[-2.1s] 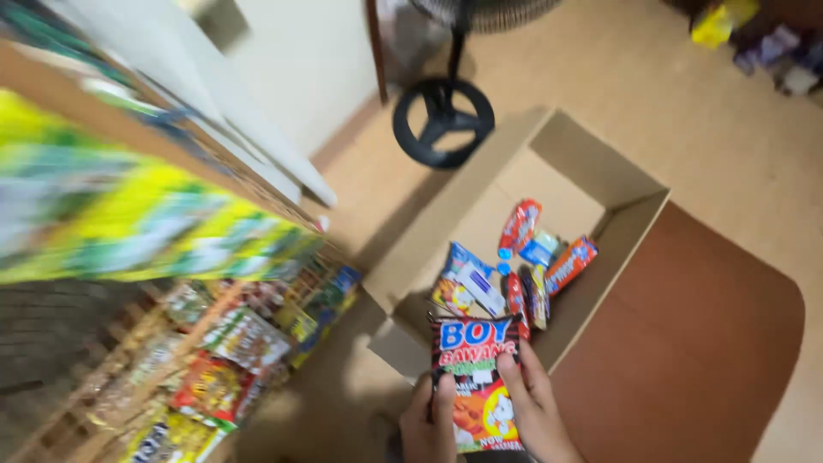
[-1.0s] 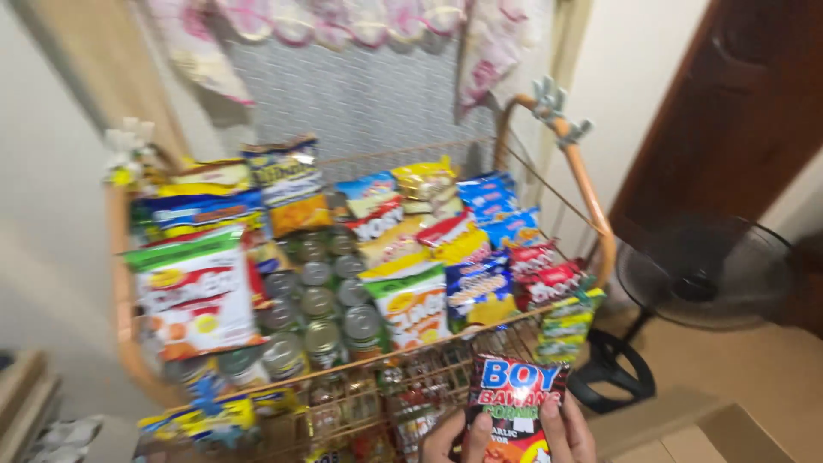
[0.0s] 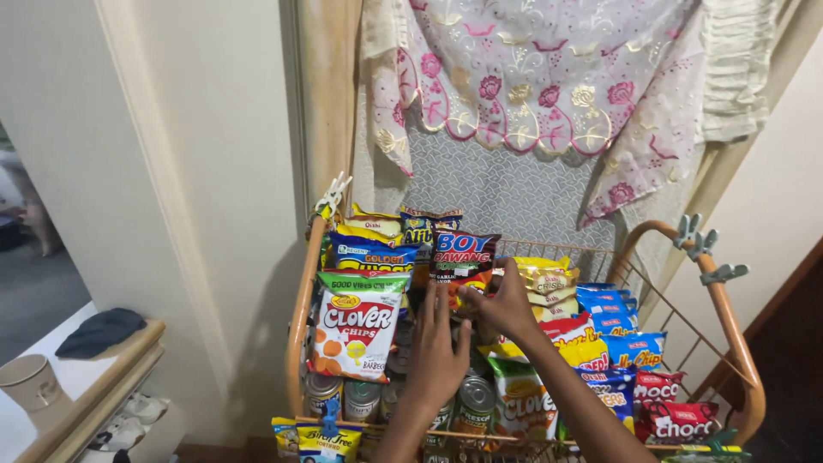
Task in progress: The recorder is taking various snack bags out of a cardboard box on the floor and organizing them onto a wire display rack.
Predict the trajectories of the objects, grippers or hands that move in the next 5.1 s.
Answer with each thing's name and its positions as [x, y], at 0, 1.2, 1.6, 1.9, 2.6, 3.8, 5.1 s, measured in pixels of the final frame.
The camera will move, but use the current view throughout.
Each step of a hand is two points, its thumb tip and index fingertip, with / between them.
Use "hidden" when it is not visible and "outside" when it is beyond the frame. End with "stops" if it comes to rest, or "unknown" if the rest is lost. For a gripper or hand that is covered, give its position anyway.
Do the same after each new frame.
left hand: [465, 321]/[435, 282] [490, 366]/[473, 325] outside/[615, 426] outside outside outside outside
right hand: [462, 287]/[486, 264] [503, 368]/[517, 337] outside outside outside outside outside

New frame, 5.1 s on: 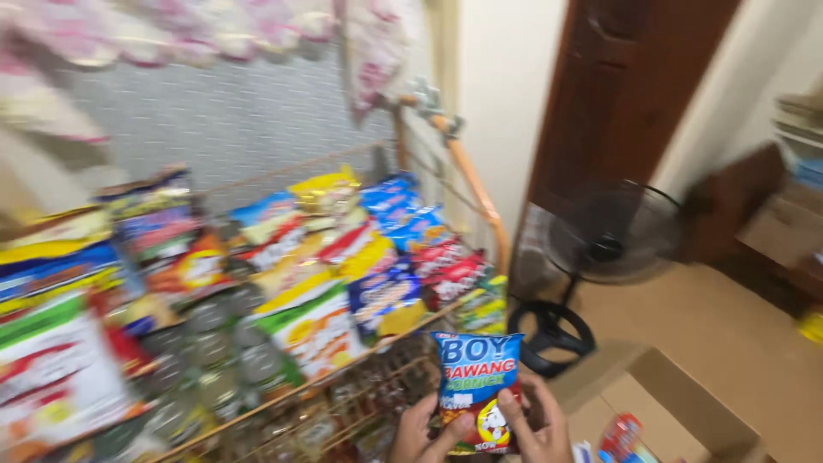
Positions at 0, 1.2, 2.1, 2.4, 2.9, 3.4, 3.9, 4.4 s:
blue Boy Bawang snack bag: [477, 391] [217, 320] [188, 284] [188, 290] [185, 285] [178, 286] stops
left hand: [467, 420]/[471, 390] [214, 362]/[195, 338] [194, 324]/[133, 305] [221, 329]/[184, 305] [228, 337]/[186, 307] [236, 341]/[198, 317] [249, 381]/[220, 351] [321, 385]/[309, 353]
right hand: [504, 398]/[503, 379] [253, 313]/[259, 294] [226, 273]/[238, 261] [229, 276]/[237, 257] [237, 295]/[238, 262] [233, 291]/[241, 258] [261, 346]/[254, 308] [367, 372]/[361, 349]

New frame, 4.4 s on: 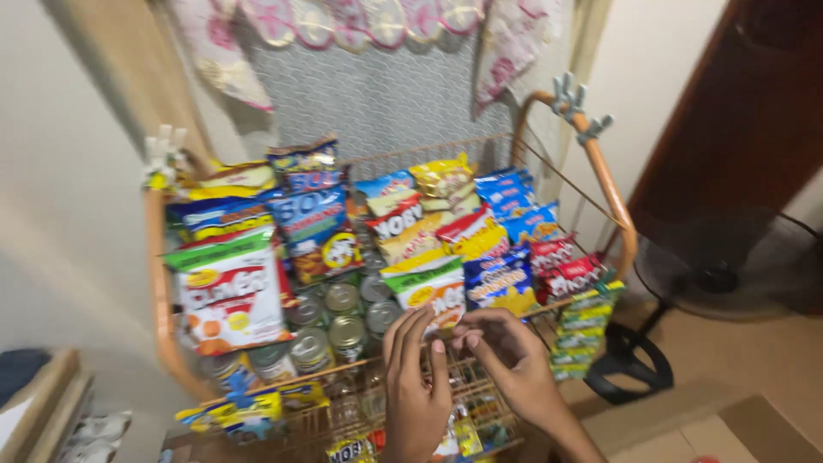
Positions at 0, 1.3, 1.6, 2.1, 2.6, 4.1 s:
gold Crispy Patata snack bag: hidden outside outside outside outside [430, 321]
left hand: [435, 343]/[427, 312] outside outside outside outside [409, 334]/[385, 312]
right hand: [473, 342]/[468, 320] outside outside outside outside [455, 333]/[458, 292]

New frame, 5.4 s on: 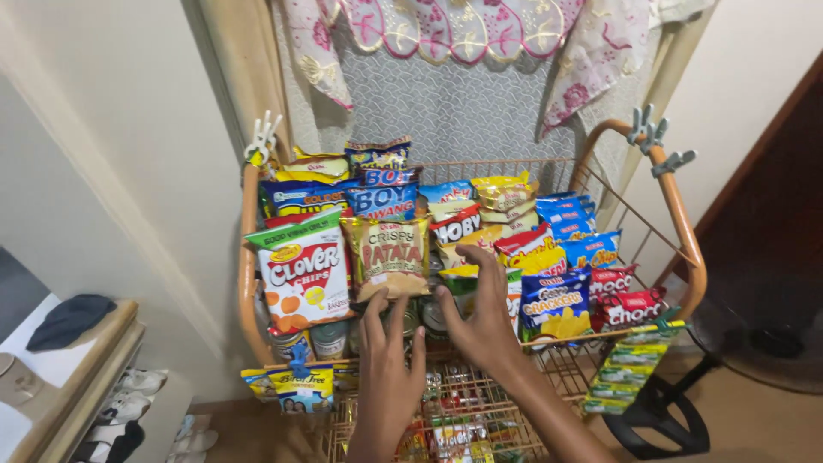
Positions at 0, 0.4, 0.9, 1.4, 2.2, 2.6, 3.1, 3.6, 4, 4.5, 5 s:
brown and yellow Chubby snack pack: outside outside outside outside outside outside outside outside outside [512, 414] [416, 305]
left hand: [422, 332]/[404, 296] [483, 349]/[477, 311] [594, 418]/[596, 399] outside outside outside outside outside outside [477, 421]/[455, 397] [406, 324]/[359, 299]
right hand: [440, 292]/[464, 250] [506, 341]/[518, 308] [619, 425]/[624, 407] outside outside outside outside outside outside [552, 416]/[548, 377] [447, 306]/[472, 262]

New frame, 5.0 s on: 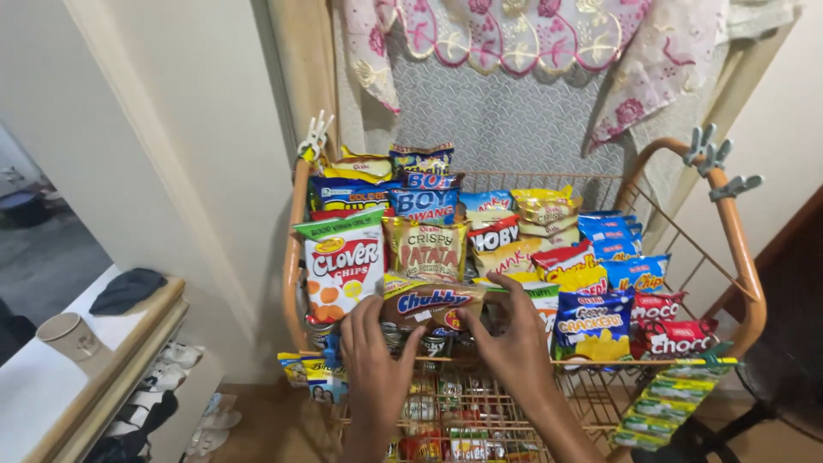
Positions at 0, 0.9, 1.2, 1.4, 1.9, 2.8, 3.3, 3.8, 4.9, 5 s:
brown and yellow Chubby snack pack: [432, 309] [423, 299] [420, 298] [420, 298] hidden hidden hidden hidden hidden hidden
left hand: [420, 327]/[377, 297] [422, 337]/[400, 314] [443, 366]/[439, 350] [480, 398]/[483, 387] outside outside outside outside outside outside
right hand: [463, 313]/[491, 272] [466, 324]/[481, 297] [492, 367]/[491, 354] [520, 400]/[513, 383] outside outside outside outside outside outside

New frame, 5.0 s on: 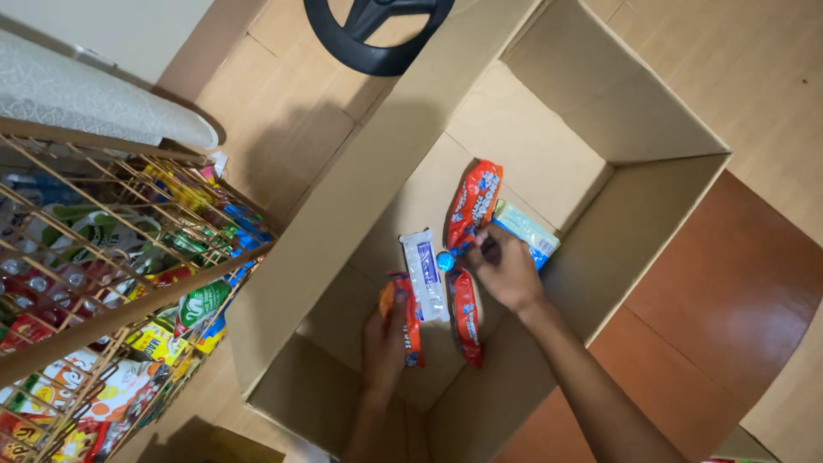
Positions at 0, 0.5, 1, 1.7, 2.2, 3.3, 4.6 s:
orange-red chocolate snack packet: [403, 319] [453, 283] [443, 288] [434, 272] [428, 256] [440, 288] outside
red chocolate snack packet: [473, 203] [473, 203] [473, 203] [468, 181] [470, 178] [474, 273] outside
small round blue candy: [459, 252] [489, 228] [476, 234] hidden hidden hidden hidden
small round blue candy: [445, 261] hidden hidden [447, 229] hidden hidden hidden
left hand: [397, 296]/[404, 293] [448, 264]/[443, 256] [442, 264]/[440, 259] [426, 245]/[438, 245] [416, 232]/[436, 241] [434, 272]/[462, 285] outside
right hand: [472, 250]/[478, 244] [481, 238]/[491, 204] [480, 245]/[484, 234] [456, 240]/[457, 227] [459, 227]/[454, 213] [501, 243]/[492, 242] outside

